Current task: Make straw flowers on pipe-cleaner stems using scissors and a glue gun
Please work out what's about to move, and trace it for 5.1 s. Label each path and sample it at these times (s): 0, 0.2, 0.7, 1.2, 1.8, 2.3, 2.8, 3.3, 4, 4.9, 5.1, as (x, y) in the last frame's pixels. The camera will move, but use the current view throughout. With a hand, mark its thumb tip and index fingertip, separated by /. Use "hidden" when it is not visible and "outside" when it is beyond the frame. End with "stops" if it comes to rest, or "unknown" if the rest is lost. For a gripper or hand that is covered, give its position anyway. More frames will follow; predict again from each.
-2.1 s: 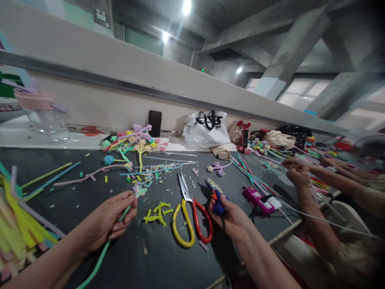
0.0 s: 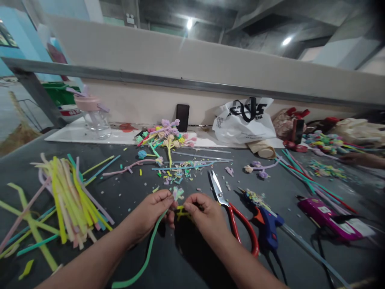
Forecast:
green pipe-cleaner stem with flower head: (153, 234) (152, 237) (148, 242) (143, 246) (143, 249) (143, 251) (143, 253) (144, 254) (146, 250) (149, 244) (149, 242)
left hand: (176, 196)/(177, 208) (178, 198)/(175, 212) (180, 204)/(173, 219) (178, 211)/(175, 223) (175, 217)/(172, 223) (177, 213)/(173, 221) (177, 215)/(173, 222) (177, 217)/(173, 225) (176, 216)/(172, 224) (178, 214)/(177, 221) (177, 213)/(177, 218)
right hand: (187, 204)/(187, 208) (190, 202)/(189, 207) (188, 203)/(187, 208) (187, 206)/(185, 214) (186, 207)/(185, 212) (190, 210)/(188, 211) (188, 209)/(188, 216) (186, 210)/(186, 214) (189, 206)/(188, 214) (191, 213)/(186, 199) (193, 212)/(188, 199)

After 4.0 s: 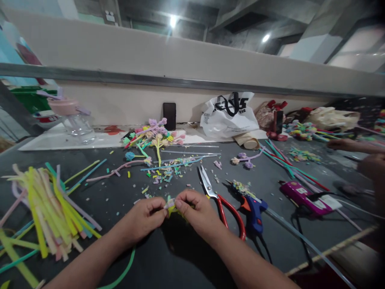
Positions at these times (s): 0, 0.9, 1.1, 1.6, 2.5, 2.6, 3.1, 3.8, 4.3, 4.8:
green pipe-cleaner stem with flower head: (134, 250) (136, 244) (137, 241) (138, 239) (138, 254) (141, 248) (147, 240) (146, 248) (148, 245) (147, 244)
short yellow pipe-cleaner piece: (172, 209) (168, 203) (167, 201) (167, 198) (170, 208) (171, 208) (175, 198) (174, 201) (170, 200) (168, 195)
left hand: (165, 213)/(161, 221) (166, 210)/(165, 217) (165, 209)/(165, 214) (164, 209)/(166, 210) (168, 220)/(172, 227) (167, 223)/(173, 223) (162, 199)/(163, 195) (170, 207)/(169, 216) (171, 204)/(167, 218) (171, 201)/(169, 211)
right hand: (176, 201)/(176, 209) (178, 208)/(172, 194) (180, 206)/(174, 194) (183, 200)/(178, 188) (175, 207)/(174, 206) (175, 206)/(176, 205) (179, 200)/(181, 197) (179, 202)/(177, 201) (177, 202)/(175, 195) (186, 196)/(185, 183)

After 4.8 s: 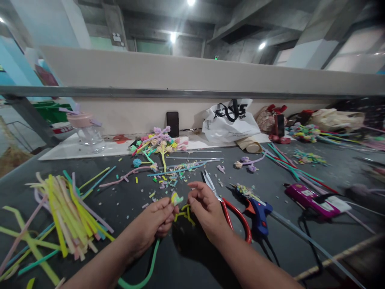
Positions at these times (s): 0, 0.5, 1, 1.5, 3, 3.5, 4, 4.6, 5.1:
blue hot glue gun: (259, 210) (259, 210) (252, 208) (254, 203) (218, 221) (217, 224) (218, 221) (214, 223) (218, 220)
green pipe-cleaner stem with flower head: (157, 243) (148, 236) (149, 239) (150, 240) (153, 248) (152, 247) (151, 248) stops
short yellow pipe-cleaner piece: (174, 197) (162, 188) (166, 193) (168, 194) (169, 195) stops
left hand: (178, 203)/(176, 213) (165, 194)/(166, 202) (167, 197)/(169, 207) (170, 200)/(172, 209) (171, 201)/(171, 210) (171, 200)/(171, 210) (171, 201)/(169, 211) stops
right hand: (191, 198)/(189, 187) (196, 197)/(190, 193) (258, 210)/(255, 210) (251, 205)/(263, 221) (210, 246)/(206, 239) (207, 247)/(205, 240) (214, 261)/(209, 239) (212, 248)/(206, 231) (214, 243)/(209, 231)

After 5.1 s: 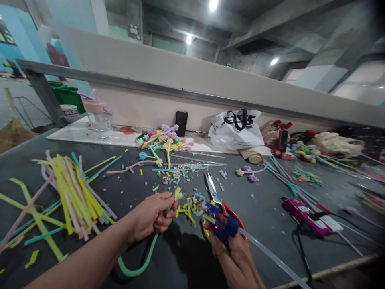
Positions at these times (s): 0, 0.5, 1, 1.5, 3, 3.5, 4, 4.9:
blue hot glue gun: (221, 222) (247, 213) (250, 215) stops
green pipe-cleaner stem with flower head: (155, 239) (156, 237) (153, 238) (154, 240) (150, 244) (148, 243) (149, 245) (149, 247)
short yellow pipe-cleaner piece: (177, 193) (176, 192) (175, 191) (178, 196) (179, 201) stops
left hand: (177, 199)/(175, 207) (175, 199)/(173, 208) (174, 198)/(173, 206) (177, 201)/(176, 211) (180, 205)/(179, 214) (179, 210)/(179, 218) (178, 209)/(179, 217) (175, 211)/(180, 220)
right hand: (215, 242)/(210, 230) (249, 209)/(242, 208) (251, 213)/(247, 214) (193, 212)/(187, 212) (190, 204)/(185, 209) (190, 206)/(184, 210) (189, 204)/(185, 209) (189, 201)/(185, 207)

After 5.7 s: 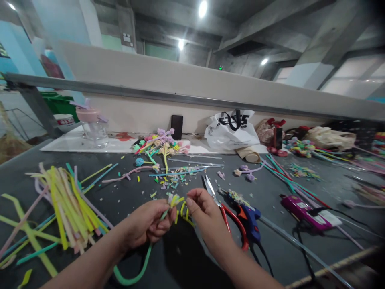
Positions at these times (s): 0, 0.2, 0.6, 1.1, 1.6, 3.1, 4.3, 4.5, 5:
green pipe-cleaner stem with flower head: (149, 249) (152, 245) (152, 249) (151, 250) (150, 252) (152, 260) (156, 261) (158, 248) (155, 253)
short yellow pipe-cleaner piece: (179, 201) (180, 199) (183, 204) (183, 203) (183, 204) (191, 216) (192, 226) (187, 216) (174, 199)
left hand: (172, 207)/(173, 218) (175, 205)/(176, 217) (176, 209)/(175, 221) (177, 209)/(177, 221) (177, 211)/(173, 223) (184, 222)/(183, 235) (185, 228)/(183, 243) (180, 218)/(176, 234) (168, 205)/(166, 217)
right hand: (188, 200)/(188, 196) (185, 204)/(186, 200) (183, 212)/(184, 200) (181, 212)/(181, 202) (181, 212)/(183, 205) (197, 212)/(191, 204) (196, 221)/(191, 224) (200, 213)/(192, 208) (179, 206)/(176, 190)

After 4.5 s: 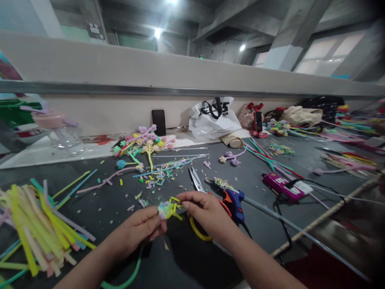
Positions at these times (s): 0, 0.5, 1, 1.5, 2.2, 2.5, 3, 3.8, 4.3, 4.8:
green pipe-cleaner stem with flower head: (141, 250) (134, 258) (131, 266) (140, 244) (164, 203) stops
short yellow pipe-cleaner piece: (171, 211) (154, 197) (161, 204) (168, 203) (172, 200) (171, 201) (164, 198) (166, 201) (163, 204) (169, 202)
left hand: (163, 215)/(161, 231) (147, 205)/(145, 217) (159, 209)/(157, 224) (157, 204)/(159, 206) (160, 210)/(167, 214) (159, 213)/(165, 219) (160, 202)/(161, 217) (163, 205)/(162, 219) (162, 206)/(160, 218) (163, 210)/(165, 216)
right hand: (183, 206)/(176, 202) (159, 204)/(155, 188) (155, 211)/(152, 204) (164, 202)/(165, 199) (167, 204)/(161, 203) (167, 204)/(161, 202) (172, 189)/(160, 193) (164, 199)/(160, 192) (163, 202)/(160, 197) (168, 205)/(161, 202)

